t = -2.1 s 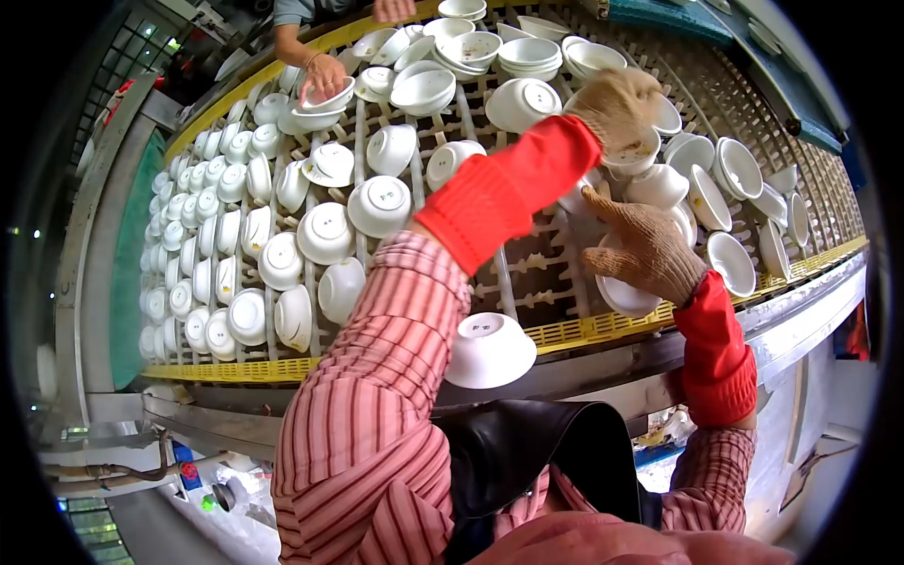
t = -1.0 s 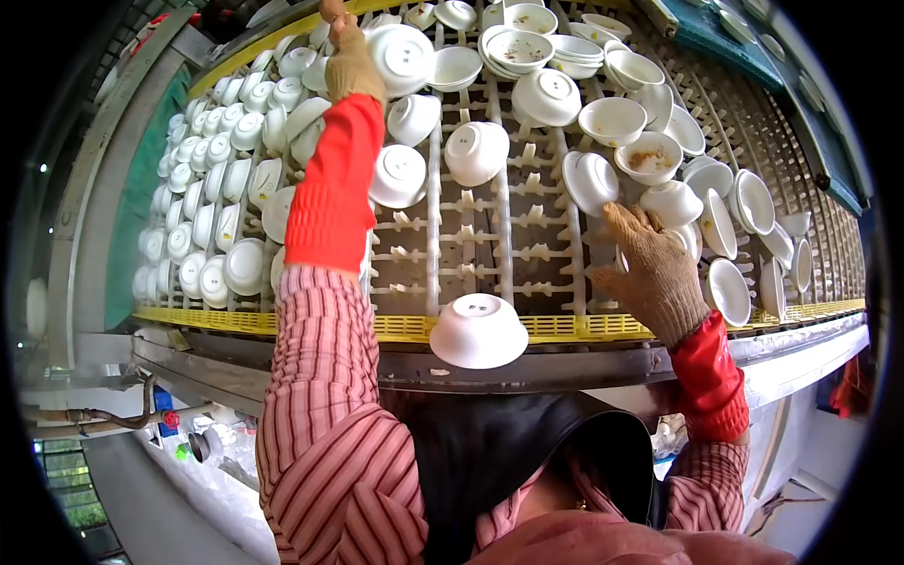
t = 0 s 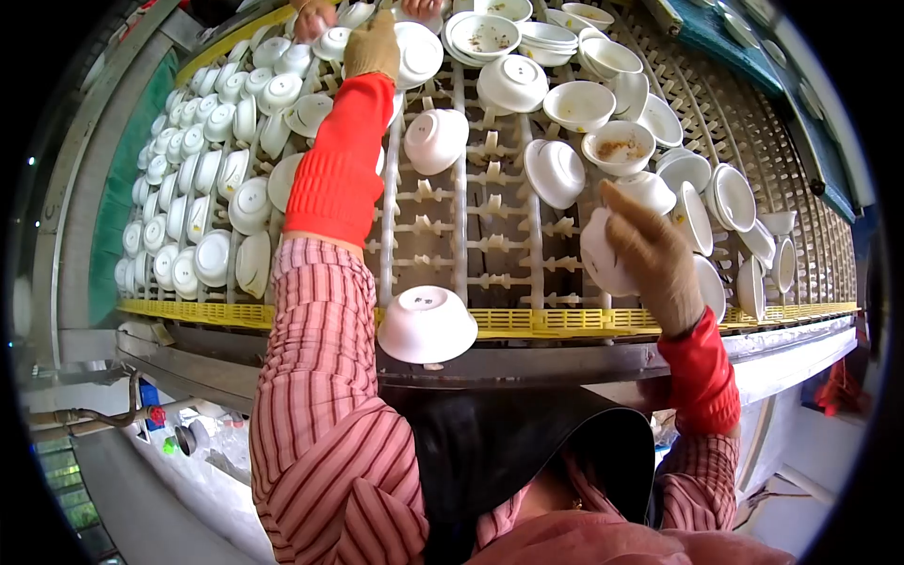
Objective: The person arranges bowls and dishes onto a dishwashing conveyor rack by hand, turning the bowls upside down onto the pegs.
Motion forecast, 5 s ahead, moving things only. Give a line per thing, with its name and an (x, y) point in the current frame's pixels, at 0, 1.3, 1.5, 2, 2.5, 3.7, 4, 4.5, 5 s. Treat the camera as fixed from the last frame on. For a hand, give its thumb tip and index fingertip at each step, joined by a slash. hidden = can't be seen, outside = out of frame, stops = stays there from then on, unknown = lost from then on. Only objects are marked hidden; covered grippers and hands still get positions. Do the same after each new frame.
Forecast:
white bowl: (427, 325) (427, 325) (427, 325) (427, 325) (432, 288) (368, 234) (377, 259) (359, 255) (359, 255)
white bowl: (414, 54) (375, 109) hidden hidden hidden hidden hidden hidden hidden
stained white bowl: (610, 251) (639, 240) stops
white bowl with food residue: (619, 147) (569, 118) (621, 131) (657, 191) (515, 253) stops
white bowl: hidden hidden hidden hidden (659, 236) (675, 220) (603, 285) stops
white bowl: hidden hidden hidden hidden hidden hidden (756, 226) (714, 173) (717, 243)
small white bowl: hidden hidden hidden hidden hidden (634, 101) (634, 101) (634, 101) (635, 79)
left hand: (393, 19)/(394, 31) (505, 68)/(514, 49) (463, 42)/(471, 26) (382, 268)/(357, 228) (411, 306)/(435, 275) (400, 259)/(363, 245) (404, 221)/(371, 210) (610, 201)/(608, 157) (663, 102)/(618, 75)
right hand: (602, 249)/(608, 212) (556, 138)/(582, 139) (601, 153)/(619, 152) (675, 173)/(676, 134) (541, 200)/(544, 169) (702, 216)/(700, 180) (674, 221)/(682, 170) (711, 201)/(718, 168) (648, 141)/(652, 112)

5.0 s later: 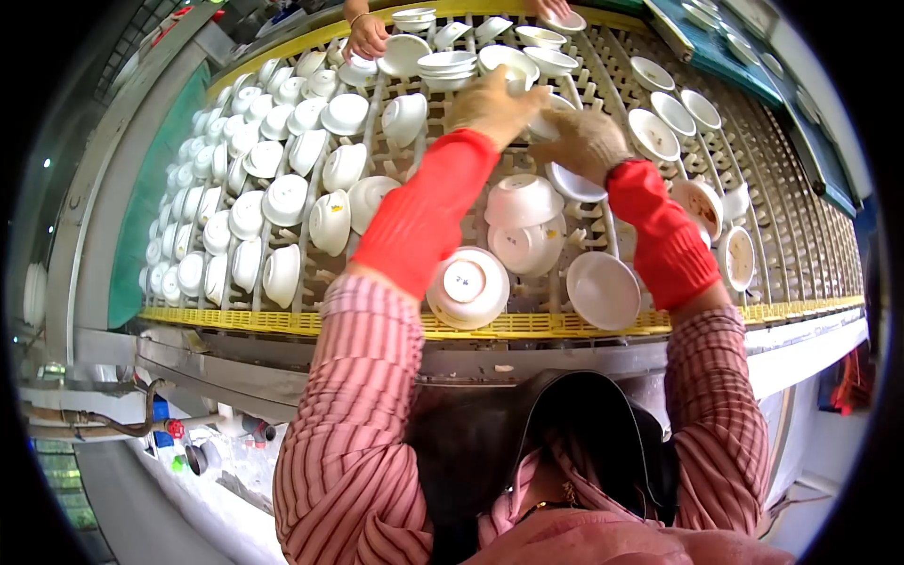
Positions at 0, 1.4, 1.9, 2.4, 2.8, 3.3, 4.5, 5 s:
small white bowl: (523, 202) (523, 202) (542, 217) (534, 158) (529, 174) (529, 174) hidden hidden
white bowl: (551, 116) (581, 139) (516, 121) (516, 121) (516, 121) (516, 121) hidden hidden
small white bowl: (511, 82) (408, 120) (401, 130) stops
black chopstick: (496, 160) (496, 160) (567, 197) (633, 99) (598, 144) hidden hidden hidden
shallow white dish: (653, 134) (653, 134) (653, 134) (652, 132) (652, 130) (639, 137) (573, 93) (554, 73)
white bowl: hidden hidden (686, 207) (686, 207) (686, 207) (686, 207) (694, 191) (624, 183)
left hand: (541, 97)/(502, 82) (412, 119)/(417, 102) (553, 230)/(555, 178) (536, 171)/(532, 134) (516, 272)/(487, 229) (502, 252)/(467, 219) (574, 91)/(557, 98) (602, 132)/(574, 124)
right hand: (538, 141)/(546, 111) (582, 97)/(569, 111) (566, 211)/(558, 191) (611, 133)/(608, 107) (648, 163)/(653, 142) (647, 124)/(638, 102) (691, 174)/(687, 143) (679, 125)/(682, 92)

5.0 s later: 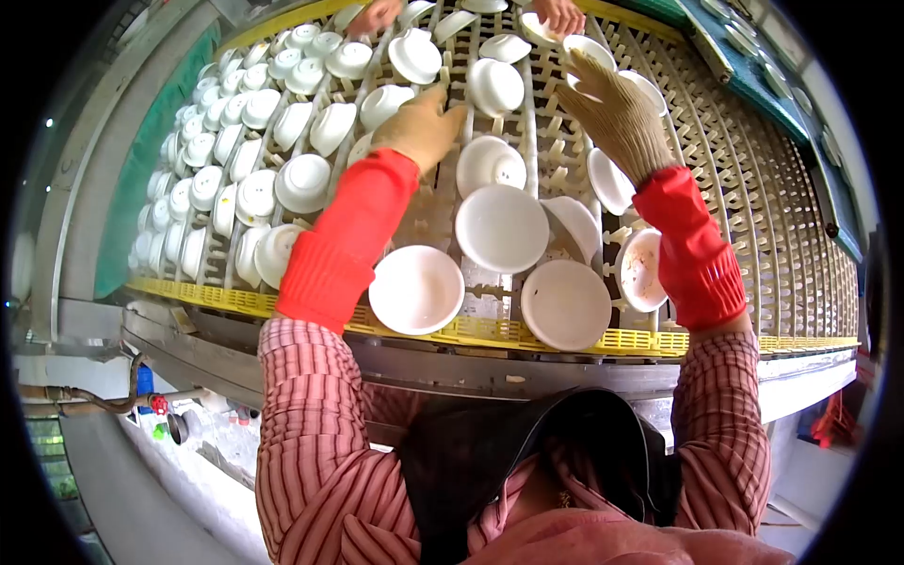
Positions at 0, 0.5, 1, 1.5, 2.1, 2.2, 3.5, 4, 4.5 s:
white bowl: (415, 290) (415, 290) (415, 290) (415, 290) (415, 290) (415, 290) (460, 313) (673, 324) (673, 324)
white dish with orange stains: (641, 270) (641, 270) (641, 270) (641, 270) (641, 270) (641, 270) (638, 239) (549, 133) (549, 133)
shallow white dish: (591, 90) (590, 89) (595, 104) (590, 106) (584, 117) (596, 121) (495, 91) stops
white bowl: (573, 226) (573, 226) (573, 226) (573, 226) (573, 226) (573, 226) (573, 226) (573, 226) (563, 210)
left hand: (469, 113)/(450, 108) (456, 108)/(441, 114) (453, 115)/(434, 106) (467, 121)/(462, 116) (462, 130)/(449, 127) (456, 113)/(449, 121) (417, 229)/(413, 223) (383, 194)/(324, 182) (285, 201)/(272, 185)
right hand: (563, 94)/(575, 57) (586, 115)/(596, 106) (586, 125)/(599, 137) (588, 126)/(597, 137) (598, 133)/(600, 138) (614, 125)/(607, 128) (658, 276)/(652, 259) (627, 184)/(613, 137) (585, 224)/(569, 170)

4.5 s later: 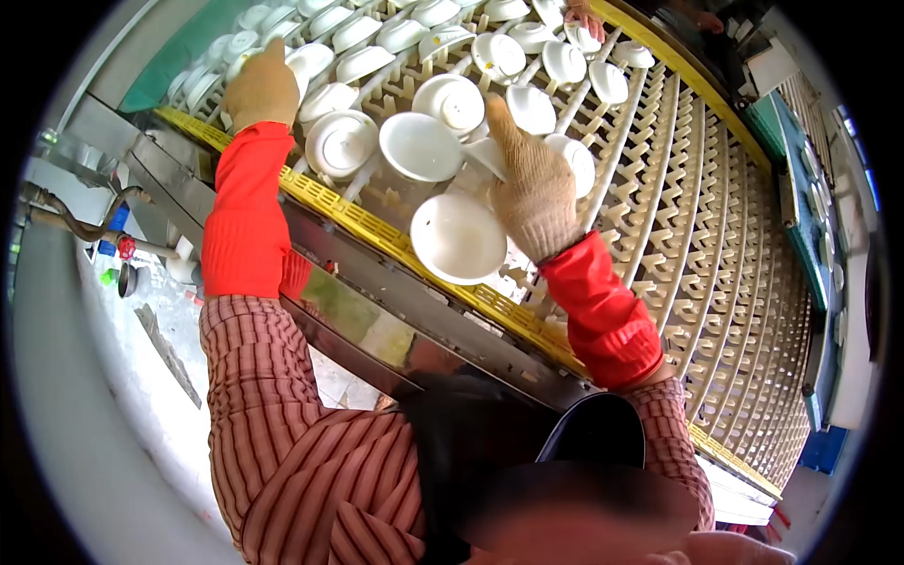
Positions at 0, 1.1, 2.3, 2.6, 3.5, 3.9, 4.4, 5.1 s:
white bowl: (458, 237) (458, 237) (543, 267) (549, 269) (567, 233) stops
left hand: (276, 66)/(276, 54) (398, 126)/(401, 123) (504, 74)/(490, 45) (490, 99)/(451, 97) (459, 108)/(422, 83) (469, 102)/(433, 81) (567, 134)/(538, 97) (578, 154)/(551, 118)
right hand: (500, 172)/(497, 112) (520, 263)/(503, 198) (575, 281)/(554, 265) (609, 263)/(570, 251) (707, 341)/(714, 313) (705, 347)/(711, 329) (701, 354)/(713, 328) (698, 371)/(718, 337)

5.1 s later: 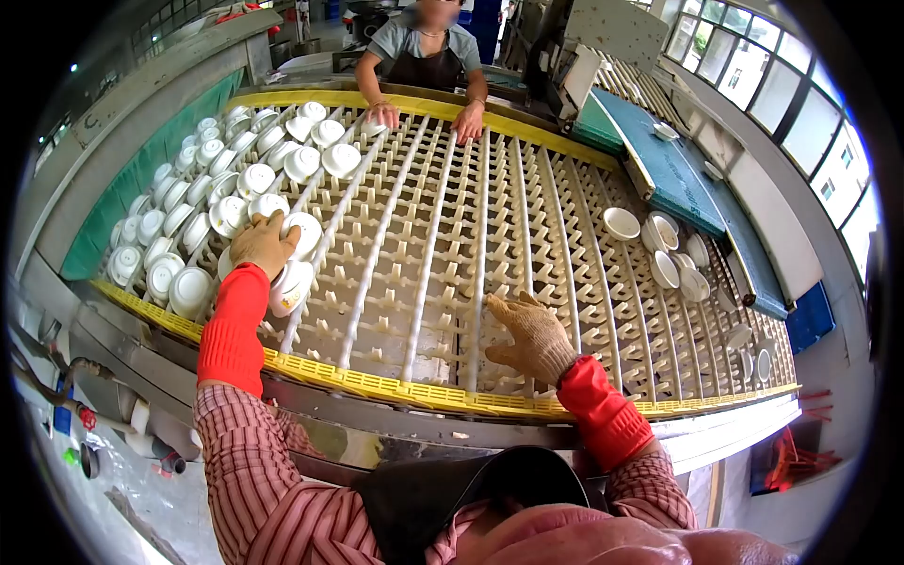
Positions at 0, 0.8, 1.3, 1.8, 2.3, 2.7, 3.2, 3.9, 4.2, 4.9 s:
white bowl: hidden (664, 271) (664, 271) (664, 271) (638, 267) (627, 305) (633, 300) stops
stack of dirty white bowls: hidden (669, 240) (669, 240) (669, 240) (669, 240) (662, 238) (640, 240) hidden hidden hidden
left hand: (294, 229)/(276, 214) (449, 372)/(432, 368) (470, 338)/(437, 344) (599, 346)/(570, 358) (600, 342)/(576, 352) (610, 343)/(600, 333) (614, 334)/(610, 305) (607, 405)/(592, 395) (629, 476)/(617, 466) (636, 487)/(623, 477)
right hand: (493, 344)/(495, 300) (501, 349)/(500, 306) (621, 325)/(626, 292) (685, 263)/(679, 264) (644, 268)/(643, 266) (671, 219)/(684, 223) (650, 234)/(650, 222) (615, 305)/(605, 288) (618, 307)/(615, 290) (650, 302)/(640, 288)

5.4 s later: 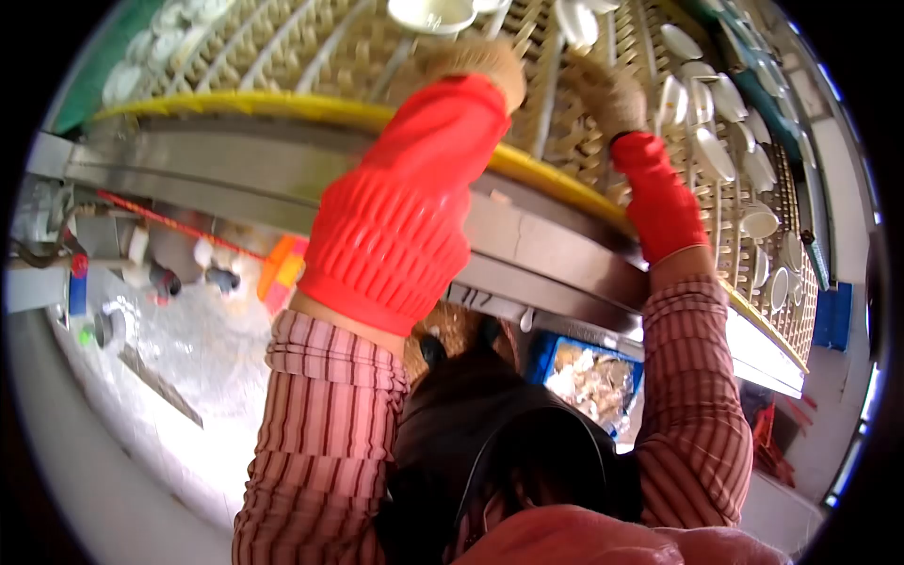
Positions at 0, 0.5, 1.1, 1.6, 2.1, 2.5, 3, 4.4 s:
left hand: (521, 69)/(495, 62) (523, 79)/(488, 65) (506, 143)/(494, 101) (398, 417)/(390, 434) (445, 398)/(427, 407) (449, 398)/(430, 403) (467, 421)/(449, 422) (474, 504)/(472, 491)
right hand: (562, 78)/(571, 55) (567, 69)/(575, 49) (569, 67)/(572, 47) (578, 70)/(565, 60) (561, 417)/(548, 397) (554, 390)/(551, 385) (569, 414)/(569, 413) (632, 424)/(630, 402)

